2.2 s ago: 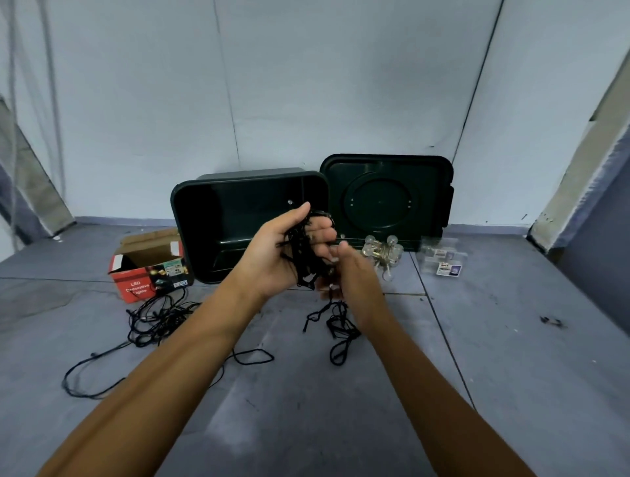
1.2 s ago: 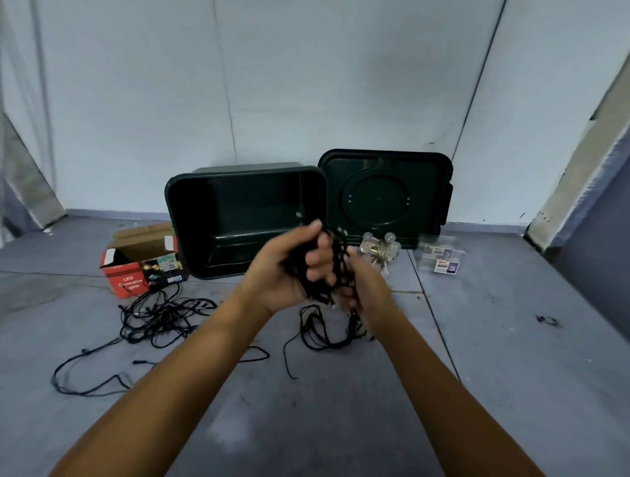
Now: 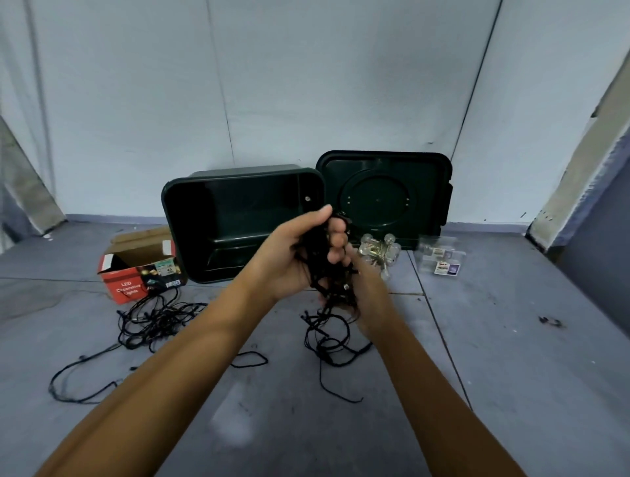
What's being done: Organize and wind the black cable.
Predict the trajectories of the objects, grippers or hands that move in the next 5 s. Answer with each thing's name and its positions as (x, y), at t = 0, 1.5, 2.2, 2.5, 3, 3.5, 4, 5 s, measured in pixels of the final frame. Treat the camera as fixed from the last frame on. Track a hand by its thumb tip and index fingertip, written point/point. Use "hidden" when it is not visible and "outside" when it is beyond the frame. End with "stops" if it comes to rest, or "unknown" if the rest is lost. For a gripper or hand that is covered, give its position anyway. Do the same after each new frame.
black string-light cable: (323, 266) (303, 239) (304, 243) (298, 229) (322, 305) (291, 223) (305, 279) (296, 298)
left hand: (330, 208)/(342, 229) (295, 183)/(323, 206) (305, 202)/(311, 225) (289, 178)/(306, 196) (319, 254)/(336, 322) (275, 175)/(292, 196) (300, 231)/(336, 259) (292, 271)/(291, 285)
right hand: (340, 243)/(317, 261) (314, 291)/(311, 317) (338, 256)/(327, 284) (314, 294)/(303, 324) (340, 191)/(333, 238) (314, 290)/(306, 309) (302, 250)/(304, 265) (303, 273)/(286, 281)

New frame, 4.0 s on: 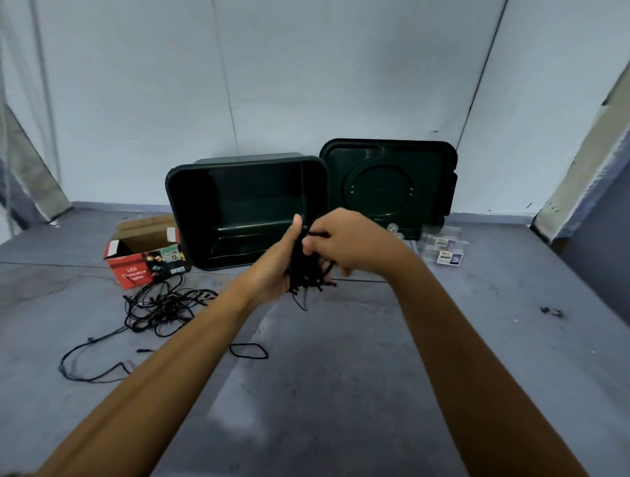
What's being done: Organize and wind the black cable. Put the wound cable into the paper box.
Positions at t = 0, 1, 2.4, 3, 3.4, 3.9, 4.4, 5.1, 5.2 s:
black string-light cable: (306, 266) (296, 284) (302, 289) (297, 301) (297, 301) (296, 302) (386, 289) (345, 227) (339, 241)
red LED lights paper box: (148, 256) (148, 256) (148, 256) (148, 256) (143, 254) (116, 214) (321, 277) (344, 297) (344, 299)
left hand: (302, 218)/(338, 247) (294, 256)/(292, 270) (294, 264)/(305, 271) (150, 265)/(85, 265) (138, 268)/(128, 261) (112, 240)/(99, 230) (305, 294)/(295, 271) (335, 282)/(328, 270) (321, 275)/(325, 272)
right hand: (304, 236)/(305, 252) (305, 259)/(287, 266) (309, 281)/(302, 277) (309, 295)/(302, 288) (311, 295)/(303, 288) (309, 298)/(302, 291) (398, 286)/(390, 281) (349, 225)/(346, 219) (344, 235)/(338, 230)

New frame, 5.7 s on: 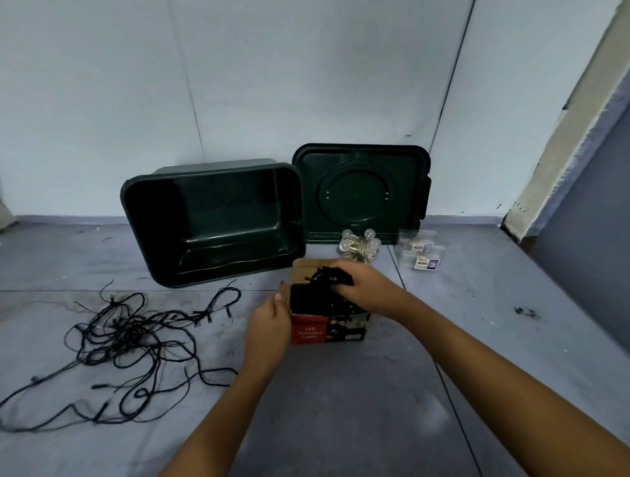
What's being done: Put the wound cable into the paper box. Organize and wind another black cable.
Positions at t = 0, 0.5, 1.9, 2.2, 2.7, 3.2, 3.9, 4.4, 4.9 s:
black string-light cable: (323, 290) (306, 300) (387, 286) stops
red LED lights paper box: (329, 310) (327, 310) (344, 297) (382, 288) (407, 287) stops
black string-light cable: (133, 344) (133, 344) (133, 344) (133, 344) (133, 344) (111, 345) (219, 343) (235, 365) (228, 367)
left hand: (275, 291)/(290, 312) (279, 293)/(294, 310) (312, 279)/(321, 290) (358, 268)/(363, 274) (328, 274)/(325, 267) (156, 334)/(159, 330) (255, 362)/(265, 353) (252, 309)/(255, 314) (253, 306)/(262, 303)
right hand: (331, 281)/(320, 270) (320, 305)/(320, 304) (371, 278)/(367, 269) (413, 278)/(405, 271) (347, 272)/(347, 259) (176, 334)/(188, 314) (296, 344)/(302, 327) (316, 335)/(315, 333) (274, 326)/(275, 324)

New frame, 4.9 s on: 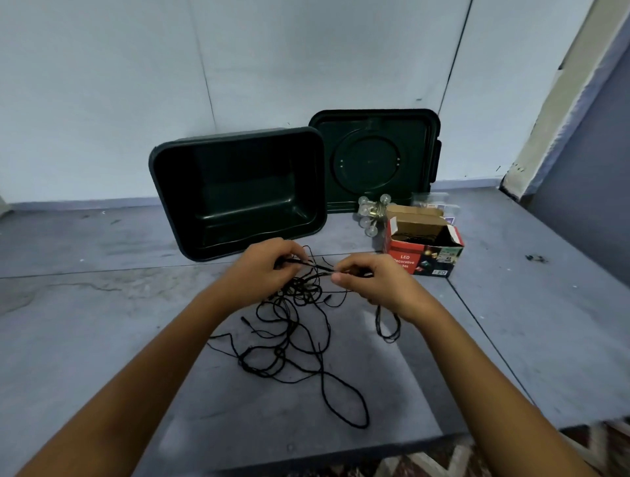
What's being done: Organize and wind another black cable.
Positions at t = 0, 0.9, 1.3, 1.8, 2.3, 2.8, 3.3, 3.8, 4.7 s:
black string-light cable: (293, 315) (289, 304) (287, 302) (281, 303) (280, 307) (282, 301) (283, 301) (280, 308) (282, 311)
left hand: (302, 262)/(310, 259) (269, 215)/(287, 226) (246, 206)/(260, 216) (179, 195)/(198, 210) (227, 244)/(218, 229) (207, 226)/(225, 225) (201, 230)/(208, 230) (266, 224)/(264, 246) (267, 204)/(285, 201)
right hand: (328, 276)/(329, 274) (320, 270)/(309, 245) (338, 267)/(332, 257) (380, 261)/(379, 263) (331, 295)/(326, 281) (359, 277)/(358, 285) (338, 274)/(332, 246) (285, 255)/(283, 219) (279, 239)/(277, 228)

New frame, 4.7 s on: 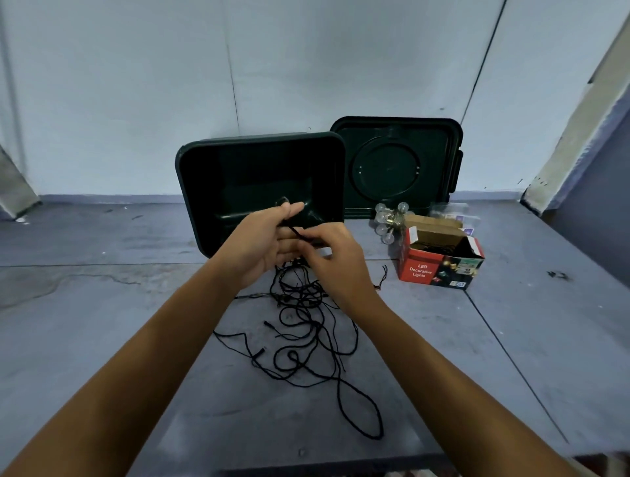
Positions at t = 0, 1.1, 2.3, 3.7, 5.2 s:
black string-light cable: (301, 313) (304, 299) (299, 308) (313, 299) (332, 298)
left hand: (290, 205)/(306, 204) (255, 224)/(246, 211) (248, 221)/(245, 199) (313, 310)/(297, 304) (324, 389)/(322, 357)
right hand: (299, 241)/(297, 230) (362, 250)/(380, 285) (395, 263)/(392, 272) (343, 318)/(334, 313) (349, 371)/(340, 347)

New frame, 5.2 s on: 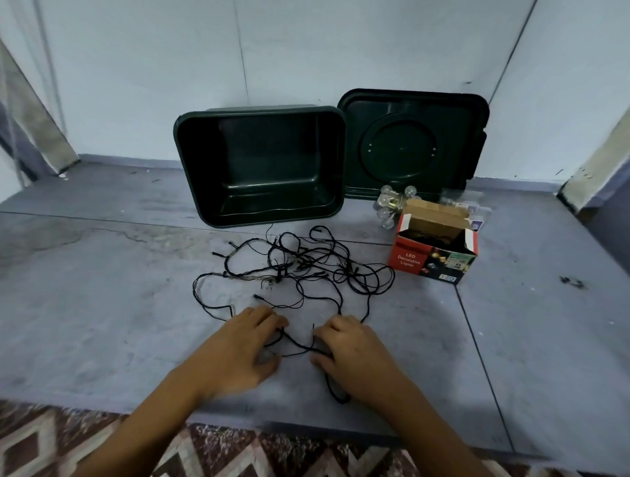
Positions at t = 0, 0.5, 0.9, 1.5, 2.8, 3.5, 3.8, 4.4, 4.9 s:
black string-light cable: (305, 275) (302, 272) (304, 272) (311, 273) (330, 249) (356, 282) (348, 277) (296, 252) (325, 255)
left hand: (281, 358)/(288, 329) (240, 331)/(246, 334) (253, 347)/(243, 355) (329, 383)/(335, 376) (336, 235)/(341, 285) (336, 227)/(336, 276) (324, 198)/(324, 262) (309, 153)/(336, 194) (325, 159)/(325, 199)
right hand: (309, 345)/(309, 323) (381, 308)/(380, 312) (388, 303)/(380, 302) (265, 350)/(283, 343) (363, 193)/(349, 203) (308, 221)/(316, 237) (311, 184)/(315, 208) (299, 220)/(301, 250) (320, 202)/(309, 237)

